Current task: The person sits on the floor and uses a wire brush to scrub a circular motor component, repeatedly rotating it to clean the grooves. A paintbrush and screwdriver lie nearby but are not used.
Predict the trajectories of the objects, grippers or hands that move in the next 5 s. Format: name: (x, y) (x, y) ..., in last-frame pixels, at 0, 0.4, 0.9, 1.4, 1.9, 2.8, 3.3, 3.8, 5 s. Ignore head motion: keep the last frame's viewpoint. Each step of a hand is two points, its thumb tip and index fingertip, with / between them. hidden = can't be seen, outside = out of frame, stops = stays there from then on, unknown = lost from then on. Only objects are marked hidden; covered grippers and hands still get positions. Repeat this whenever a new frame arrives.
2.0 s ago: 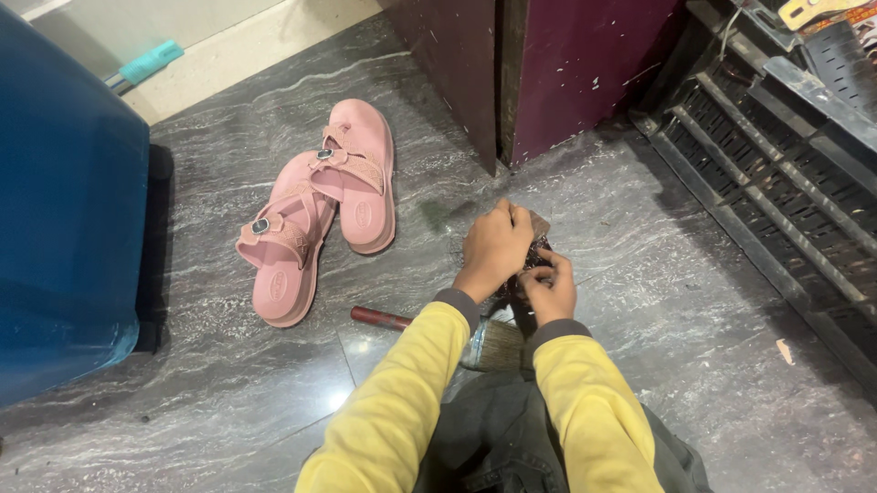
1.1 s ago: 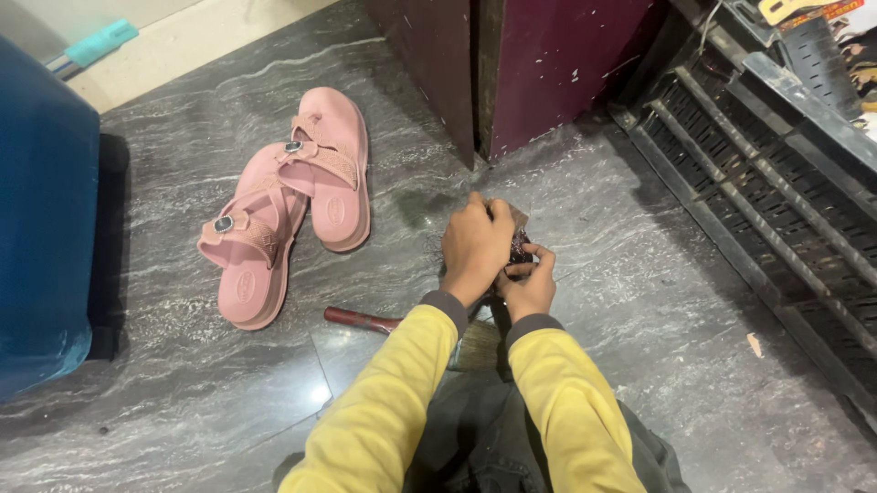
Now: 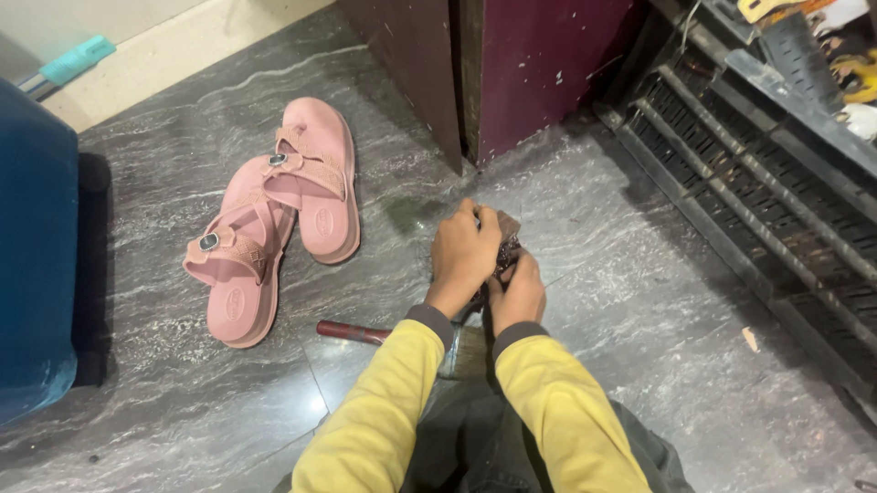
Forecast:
left hand: (485, 207)/(479, 216) (479, 205)/(473, 215) (476, 196)/(466, 206) (477, 195)/(464, 201) (473, 198)/(451, 199) (476, 200)/(465, 197) (474, 205)/(467, 202) (473, 205)/(466, 204) (468, 202)/(439, 194)
right hand: (492, 281)/(512, 255) (495, 275)/(501, 267) (500, 261)/(507, 242) (518, 258)/(526, 244) (521, 257)/(522, 250) (512, 259)/(517, 233) (504, 266)/(504, 253) (502, 259)/(521, 241) (520, 255)/(524, 252)

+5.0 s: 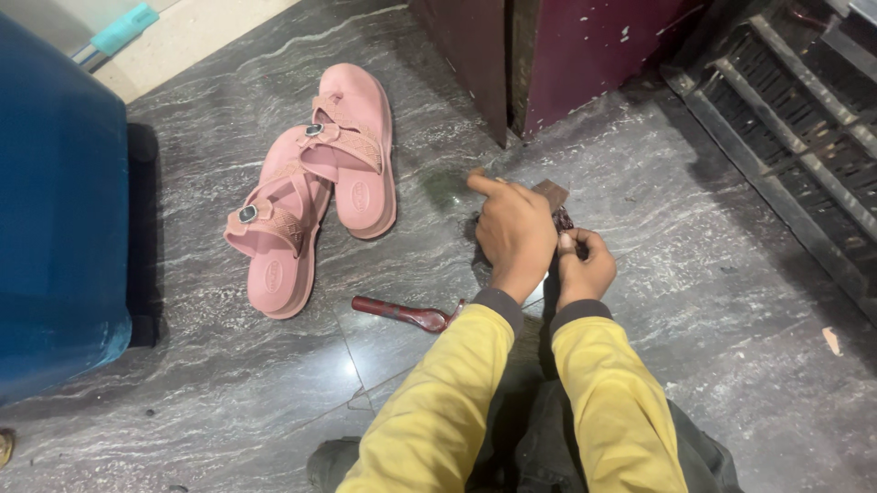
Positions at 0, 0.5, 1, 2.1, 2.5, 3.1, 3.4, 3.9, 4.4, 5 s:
round brown motor stator with dark wire windings: (544, 216) (539, 215) (535, 215) (529, 218) (529, 218) (529, 212) stops
left hand: (512, 180)/(481, 172) (517, 181)/(497, 173) (513, 178)/(495, 175) (560, 197)/(513, 160) (558, 199)/(505, 158) (555, 192)/(487, 150) (549, 224)/(516, 159) (552, 225)/(512, 156) (526, 227)/(529, 149) (541, 235)/(499, 173)
right hand: (563, 236)/(567, 233) (558, 232)/(562, 222) (512, 287)/(564, 212) (489, 276)/(561, 217) (484, 277)/(555, 217) (495, 244)/(552, 218) (532, 222)/(549, 221) (535, 222)/(553, 221) (545, 247)/(582, 225) (569, 236)/(563, 218)

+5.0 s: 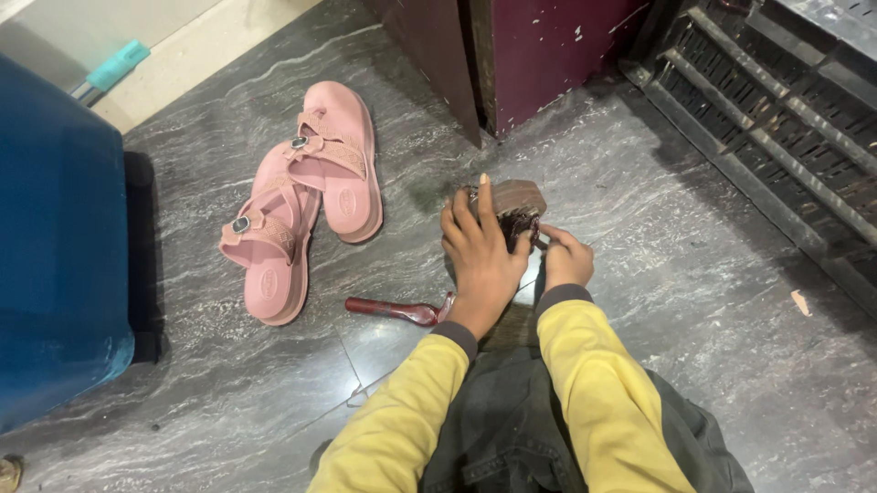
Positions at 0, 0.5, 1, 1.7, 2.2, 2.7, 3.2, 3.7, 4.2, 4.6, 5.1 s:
left hand: (526, 235)/(479, 179) (515, 237)/(497, 177) (509, 230)/(452, 180) (519, 240)/(438, 187) (529, 241)/(466, 183) (523, 235)/(439, 208) (525, 237)/(445, 212) (530, 236)/(466, 184) (519, 235)/(488, 185) (503, 236)/(461, 187) (510, 239)/(498, 173)
right hand: (555, 235)/(548, 218) (550, 210)/(553, 194) (548, 209)/(546, 192) (558, 218)/(543, 206) (571, 222)/(558, 206) (567, 216)/(553, 202) (563, 217)/(547, 204) (569, 217)/(557, 202) (565, 214)/(555, 200) (549, 211)/(538, 198) (531, 246)/(542, 206)

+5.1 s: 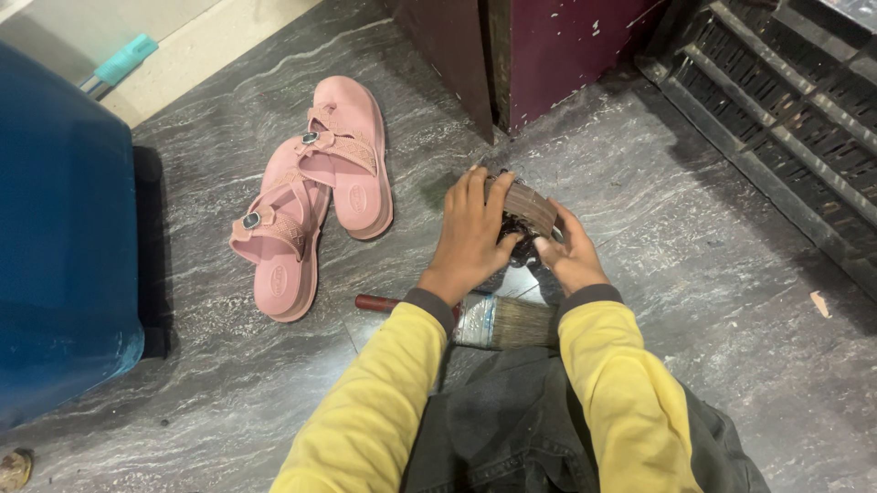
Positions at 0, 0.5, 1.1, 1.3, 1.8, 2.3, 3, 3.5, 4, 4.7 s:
left hand: (518, 238)/(508, 171) (514, 237)/(502, 177) (513, 237)/(508, 178) (511, 237)/(505, 179) (506, 242)/(517, 200) (500, 259)/(516, 219) (524, 275)/(545, 243) (530, 246)/(534, 228) (531, 230)/(531, 223) (534, 253)/(530, 236)
right hand: (538, 245)/(549, 204) (530, 238)/(550, 202) (530, 238)/(554, 208) (528, 237)/(555, 204) (536, 239)/(555, 203) (533, 233)/(552, 199) (549, 237)/(563, 209) (541, 237)/(556, 218) (539, 236)/(554, 208) (556, 244)/(560, 223)

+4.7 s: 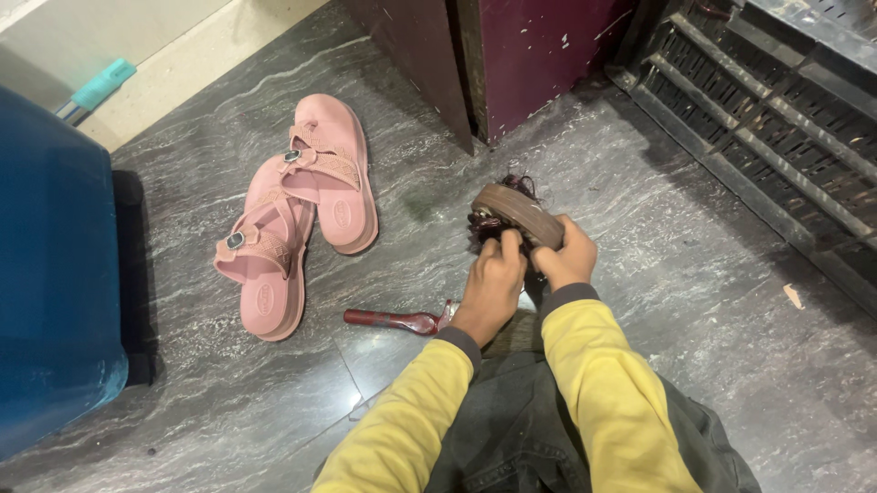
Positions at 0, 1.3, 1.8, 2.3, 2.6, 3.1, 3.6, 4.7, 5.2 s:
round brown motor stator with dark wire windings: (515, 219) (508, 224) (509, 226) (506, 225) (507, 222) (490, 212) (509, 200) (495, 214) (494, 221)
left hand: (519, 259)/(515, 243) (498, 249)/(498, 189) (510, 244)/(529, 191) (501, 248)/(512, 190) (497, 239)/(515, 180) (483, 223)/(444, 165) (507, 217)/(492, 159) (526, 233)/(469, 159) (503, 250)/(457, 177)
right hand: (540, 250)/(544, 228) (527, 259)/(532, 231) (526, 256)/(531, 221) (524, 255)/(524, 220) (519, 257)/(528, 220) (512, 250)/(527, 212) (513, 251)/(533, 203) (471, 266)/(498, 207) (483, 272)/(500, 216)

